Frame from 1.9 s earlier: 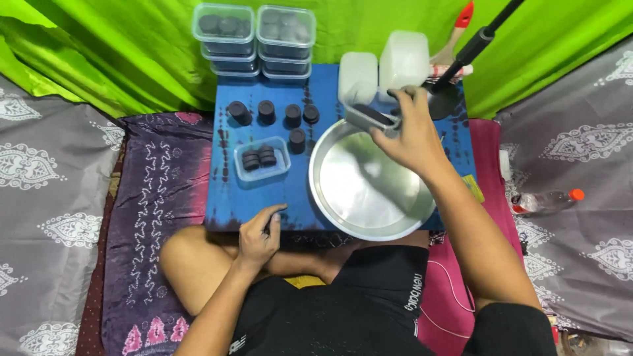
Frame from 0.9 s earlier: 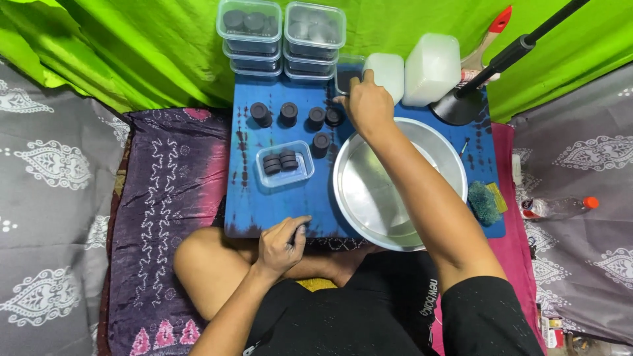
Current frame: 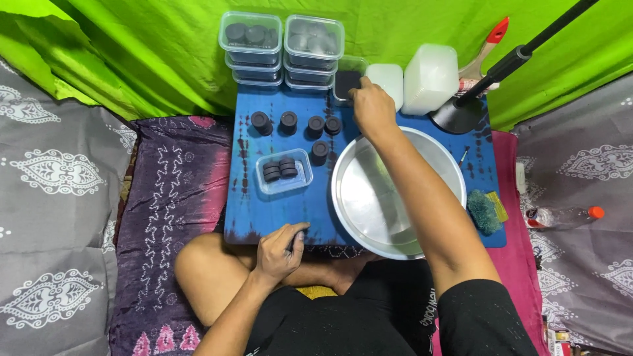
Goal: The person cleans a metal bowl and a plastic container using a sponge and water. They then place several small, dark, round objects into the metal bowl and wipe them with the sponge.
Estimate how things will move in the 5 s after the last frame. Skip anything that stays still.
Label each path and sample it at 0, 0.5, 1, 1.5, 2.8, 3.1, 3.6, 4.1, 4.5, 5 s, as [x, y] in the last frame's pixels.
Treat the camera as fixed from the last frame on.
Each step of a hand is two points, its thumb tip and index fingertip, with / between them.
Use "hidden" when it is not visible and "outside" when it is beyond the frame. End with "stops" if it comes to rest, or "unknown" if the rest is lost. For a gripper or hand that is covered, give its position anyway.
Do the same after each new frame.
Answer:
left hand: [303, 234]/[312, 228] [303, 233]/[312, 228] [303, 232]/[312, 228] [320, 227]/[330, 218] [432, 68]/[412, 67] [426, 59]/[408, 72] [363, 106]/[375, 79] [373, 117]/[392, 69] [375, 121]/[397, 71] [380, 124]/[397, 71]
right hand: [359, 98]/[352, 100] [359, 108]/[356, 90] [424, 108]/[429, 88] [480, 120]/[492, 111] [460, 101]/[467, 104] [465, 106]/[481, 98] [510, 156]/[507, 142] [532, 184]/[527, 172] [528, 171]/[524, 159] [458, 106]/[478, 97]

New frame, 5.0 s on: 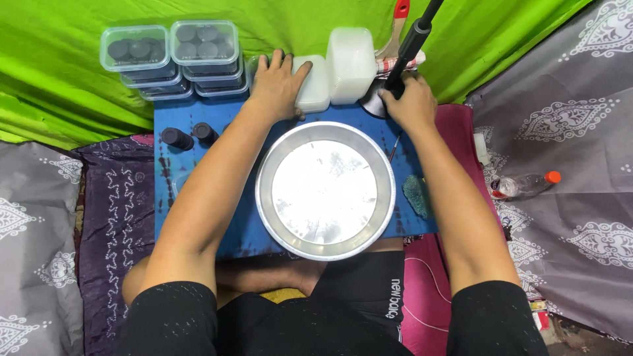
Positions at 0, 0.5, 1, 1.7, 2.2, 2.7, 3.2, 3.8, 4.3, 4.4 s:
small clear tub of black powder: [257, 72] [256, 73] [255, 73] [256, 74] [255, 74] [260, 78] [266, 83] stops
left hand: [303, 120]/[309, 62] [303, 118]/[309, 61] [307, 118]/[311, 61] [303, 117]/[308, 64] [304, 117]/[307, 63] [297, 110]/[294, 78] [274, 234]/[273, 243] [255, 241]/[254, 232] [263, 233]/[265, 238] [250, 234]/[256, 245]
right hand: [381, 90]/[403, 76] [383, 83]/[395, 82] [388, 82]/[401, 80] [393, 101]/[402, 93] [361, 86]/[351, 80] [369, 155]/[374, 155] [389, 269]/[386, 274] [419, 251]/[418, 244] [419, 197]/[425, 176] [413, 200]/[425, 174]

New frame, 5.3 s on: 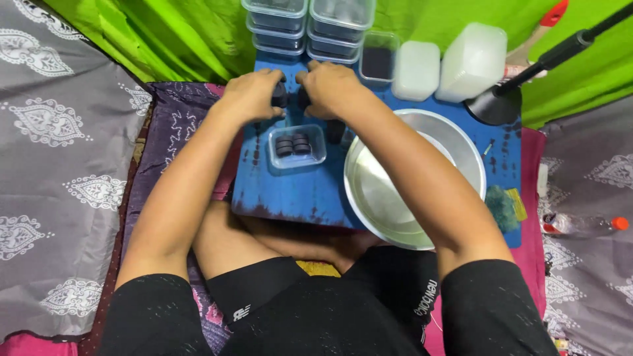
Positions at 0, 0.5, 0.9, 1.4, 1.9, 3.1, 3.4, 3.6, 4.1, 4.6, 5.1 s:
green and gold scrubbing brush: [505, 208] [505, 208] [505, 208] [505, 208] [505, 208] [505, 208] [505, 208] [505, 208] [505, 208] [506, 207] [522, 223]
stack of black discs: [277, 95] [276, 91] [360, 130] [394, 162] [380, 169] stops
stack of black discs: [306, 95] [305, 90] [419, 147] [433, 155] [439, 145] stops
stack of black discs: [336, 105] [336, 105] [336, 105] [336, 105] [336, 105] [331, 96] [381, 163] [397, 192] [399, 184] stops
stack of black discs: [335, 131] [335, 131] [335, 131] [335, 131] [335, 131] [364, 138] [428, 186] [435, 184] [426, 182] stops
short stack of black discs: [354, 105] [354, 105] [354, 105] [354, 105] [354, 105] [354, 105] [354, 105] [354, 105] [358, 105] [372, 111] [401, 204]
left hand: [284, 117]/[279, 82] [277, 107]/[275, 86] [357, 151]/[366, 121] [384, 170]/[396, 145] [327, 109]/[346, 83] [327, 114]/[333, 92] [371, 179]/[382, 158] [391, 197]/[407, 167] [350, 117]/[359, 101] [371, 126]/[382, 109] [402, 218]/[415, 189]
right hand: [310, 116]/[304, 83] [319, 94]/[313, 85] [423, 161]/[415, 140] [455, 171]/[452, 154] [414, 129]/[411, 119] [366, 153]/[367, 131] [421, 199]/[428, 174] [443, 207]/[452, 172] [539, 225]/[535, 213] [501, 216]/[531, 194] [514, 221]/[556, 209]

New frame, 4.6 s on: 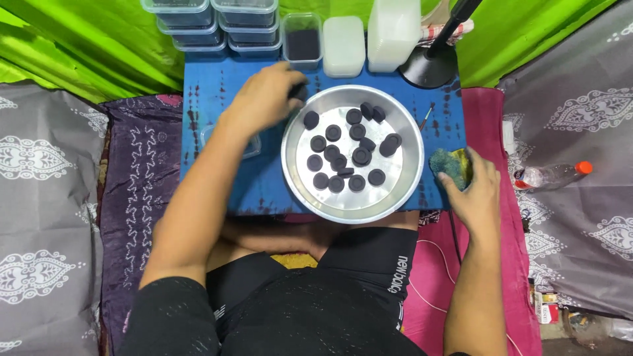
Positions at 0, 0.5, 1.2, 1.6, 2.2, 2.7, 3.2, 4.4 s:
green and gold scrubbing brush: [451, 166] [463, 179] [357, 178] [360, 191] [355, 185] [332, 207] [325, 210] [326, 239]
short stack of black discs: [297, 91] [328, 178] [325, 183] [326, 191] [316, 206] [291, 217] [280, 218] [291, 224]
left hand: [297, 106]/[305, 87] [332, 192]/[337, 161] [330, 180]/[337, 154] [334, 198]/[340, 174] [318, 210]/[319, 187] [300, 216]/[301, 195] [282, 208]/[287, 198] [305, 239]/[304, 214]
right hand: [443, 175]/[470, 148] [454, 178]/[488, 159] [347, 184]/[364, 165] [353, 192]/[371, 175] [339, 196]/[357, 182] [321, 213]/[337, 196] [316, 213]/[330, 197] [323, 245]/[332, 230]

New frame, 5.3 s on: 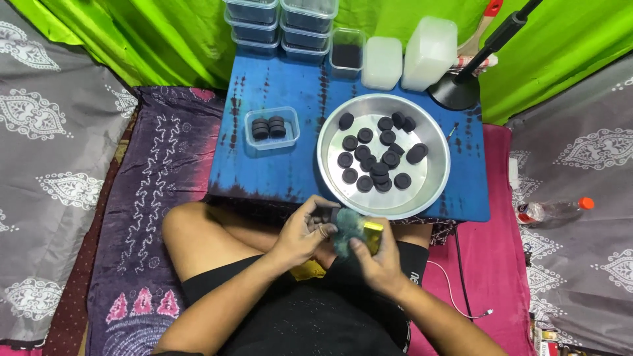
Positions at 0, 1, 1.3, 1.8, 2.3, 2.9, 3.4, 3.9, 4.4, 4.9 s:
green and gold scrubbing brush: [357, 231] [352, 222] [351, 227] [350, 224] [352, 220] [351, 219] [353, 217] [350, 225] [347, 231] [356, 225]
short stack of black discs: [327, 216] [321, 212] [320, 212] [319, 206] [317, 215] [317, 211] [318, 213] [310, 215] [314, 212] [316, 220]
left hand: [340, 228]/[337, 207] [331, 223]/[333, 202] [328, 224]/[331, 203] [325, 219]/[330, 195] [320, 217]/[328, 202] [321, 212]/[324, 195] [322, 210]/[326, 198] [322, 217]/[322, 204] [323, 217]/[320, 204] [326, 218]/[330, 207]
right hand: [350, 237]/[360, 222] [352, 226]/[360, 213] [348, 230]/[357, 218] [349, 224]/[357, 211] [345, 228]/[355, 214] [346, 225]/[353, 213] [347, 222]/[355, 209] [346, 226]/[357, 210] [345, 234]/[354, 219] [347, 230]/[358, 217]

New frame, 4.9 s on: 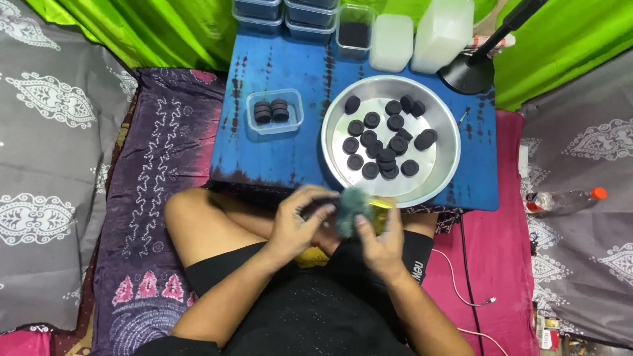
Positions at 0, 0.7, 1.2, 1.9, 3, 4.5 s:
green and gold scrubbing brush: [363, 213] [387, 189] [379, 182] [362, 209] [363, 207] [350, 216]
short stack of black discs: [322, 207] [310, 194] [323, 190] [321, 205] [320, 209] [312, 207]
left hand: [332, 205]/[336, 193] [317, 195]/[317, 182] [325, 192]/[322, 174] [332, 202]/[334, 188] [327, 206]/[332, 193] [324, 205]/[326, 196]
right hand: [353, 218]/[365, 204] [379, 194]/[394, 184] [375, 195]/[410, 163] [357, 207]/[366, 190] [354, 211]/[366, 187] [342, 218]/[355, 197]

